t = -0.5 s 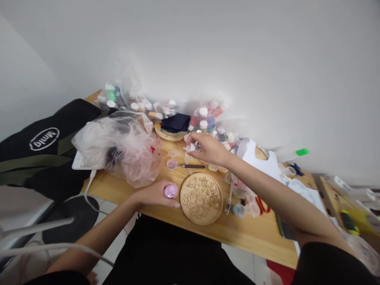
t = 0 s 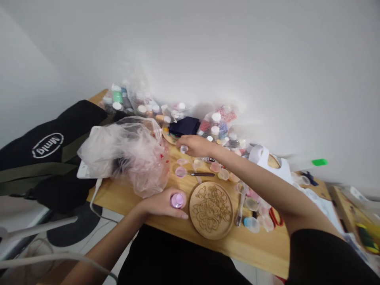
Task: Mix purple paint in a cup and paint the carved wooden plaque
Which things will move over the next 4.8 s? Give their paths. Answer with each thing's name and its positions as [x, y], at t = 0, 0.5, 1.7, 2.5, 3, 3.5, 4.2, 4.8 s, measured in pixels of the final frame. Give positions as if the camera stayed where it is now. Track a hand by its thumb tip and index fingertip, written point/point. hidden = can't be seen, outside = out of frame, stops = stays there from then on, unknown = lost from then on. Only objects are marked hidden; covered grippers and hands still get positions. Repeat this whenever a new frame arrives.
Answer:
purple paint bottle: [178, 200] [177, 200] [183, 196] [173, 187] [166, 177] [169, 176] stops
dark-handled palette knife: [202, 174] [202, 174] [211, 177] [219, 176] [216, 177] [213, 180] [211, 179] [210, 179]
left hand: [190, 221]/[180, 209] [189, 220]/[179, 209] [199, 210]/[187, 205] [188, 192]/[176, 190] [176, 180]/[167, 171] [178, 179]/[170, 173] [180, 182]/[174, 174] [174, 180]/[173, 172]
right hand: [186, 150]/[178, 149] [195, 149]/[194, 152] [218, 182]/[214, 185] [228, 181]/[221, 181] [224, 182]/[218, 182] [222, 183]/[216, 187] stops

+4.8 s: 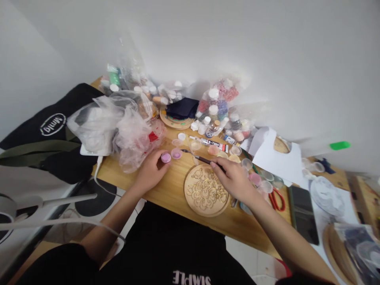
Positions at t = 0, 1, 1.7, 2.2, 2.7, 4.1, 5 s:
dark-handled palette knife: [204, 160] [223, 161] [328, 224] [356, 245] [362, 240] [368, 249] [368, 248]
small clear cup of purple paint: [176, 154] [186, 151] [228, 167] [237, 168] [236, 165] stops
left hand: [169, 161]/[169, 153] [189, 155]/[186, 133] [229, 176]/[263, 154] [238, 183]/[277, 161] [239, 176]/[259, 156] [241, 176]/[267, 165] [241, 175]/[255, 161]
right hand: [212, 163]/[208, 168] [232, 167]/[225, 166] [338, 234]/[318, 220] [355, 252]/[336, 240] [354, 243]/[351, 240] [351, 250]/[327, 242] [359, 252]/[331, 239]

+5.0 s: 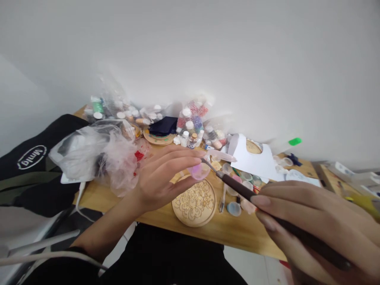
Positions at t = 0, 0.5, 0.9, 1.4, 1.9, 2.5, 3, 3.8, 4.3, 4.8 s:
dark-handled palette knife: [267, 208] [265, 219] [265, 217] [258, 213] [261, 208] [263, 175] [265, 186] [268, 209] [191, 175] [185, 173]
small clear cup of purple paint: [199, 169] [200, 169] [200, 169] [200, 169] [201, 171] [201, 171] [202, 172] [202, 171] [174, 174] [172, 170]
left hand: [203, 176]/[204, 163] [203, 178]/[202, 165] [201, 177]/[201, 166] [200, 178]/[204, 168] [203, 177]/[207, 170] [205, 179]/[206, 166] [203, 181]/[207, 167] [201, 178]/[203, 167] [177, 173]/[175, 173] [156, 177]/[161, 162]
right hand: [265, 213]/[249, 208] [258, 213]/[254, 215] [250, 207]/[247, 214] [256, 209]/[248, 212] [254, 203]/[249, 200] [267, 165]/[267, 174] unknown

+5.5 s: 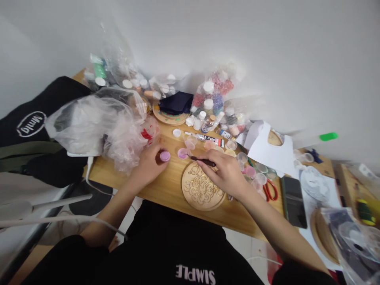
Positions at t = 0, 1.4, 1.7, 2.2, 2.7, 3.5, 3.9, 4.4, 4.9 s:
purple paint bottle: [164, 157] [172, 156] [172, 154] [173, 154] [174, 154] [175, 154] [174, 154] [173, 153] [174, 151]
dark-handled palette knife: [201, 160] [205, 163] stops
left hand: [166, 158]/[167, 153] [172, 159]/[174, 153] [172, 157]/[175, 150] [172, 157]/[177, 150] [172, 158]/[178, 150] [172, 157]/[178, 151] [172, 157]/[178, 151] [172, 157]/[177, 147] [176, 155]/[178, 145]
right hand: [199, 162]/[196, 162] [203, 165]/[199, 164] stops

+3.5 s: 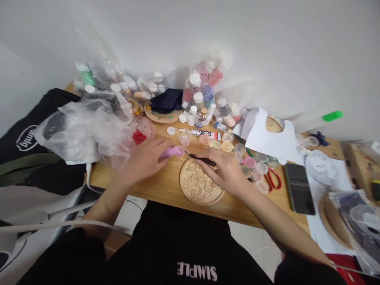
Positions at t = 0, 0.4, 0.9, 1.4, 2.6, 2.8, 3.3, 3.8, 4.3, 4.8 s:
purple paint bottle: [169, 152] [169, 152] [168, 152] [167, 149] [165, 137] [165, 137] hidden hidden hidden hidden
dark-handled palette knife: [201, 159] [200, 158] [200, 159] [199, 158] [195, 157] [196, 156] [239, 145] hidden hidden hidden
small clear cup of purple paint: [180, 151] [180, 151] [180, 151] [180, 151] [179, 152] [179, 151] [192, 134] [232, 93] [217, 90] [211, 84]
left hand: [167, 156]/[172, 149] [166, 156]/[173, 149] [166, 155]/[171, 145] [170, 153]/[171, 143] [176, 157]/[176, 147] [179, 154]/[180, 151] [191, 138]/[190, 123] unknown
right hand: [198, 161]/[197, 161] [198, 161]/[196, 160] [198, 161]/[196, 161] [196, 161]/[194, 160] [194, 159]/[191, 158] [194, 159]/[193, 158] [243, 154]/[234, 147] unknown

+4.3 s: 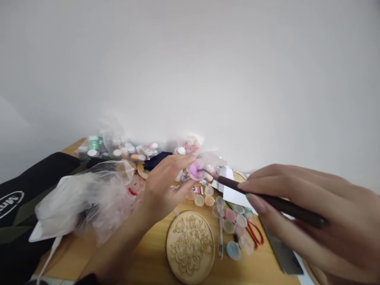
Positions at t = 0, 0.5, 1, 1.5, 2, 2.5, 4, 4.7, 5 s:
dark-handled palette knife: [258, 196] [241, 193] [245, 194] [246, 193] [246, 192] [251, 195] [240, 196] [250, 198] [249, 196]
right hand: [252, 192]/[239, 194] [238, 193]/[229, 194] [239, 191]/[231, 194] [243, 191]/[233, 194] [245, 196]/[233, 193] [248, 198]/[236, 196] [243, 197]/[234, 201] [251, 202]/[238, 202] [248, 199]/[236, 198]

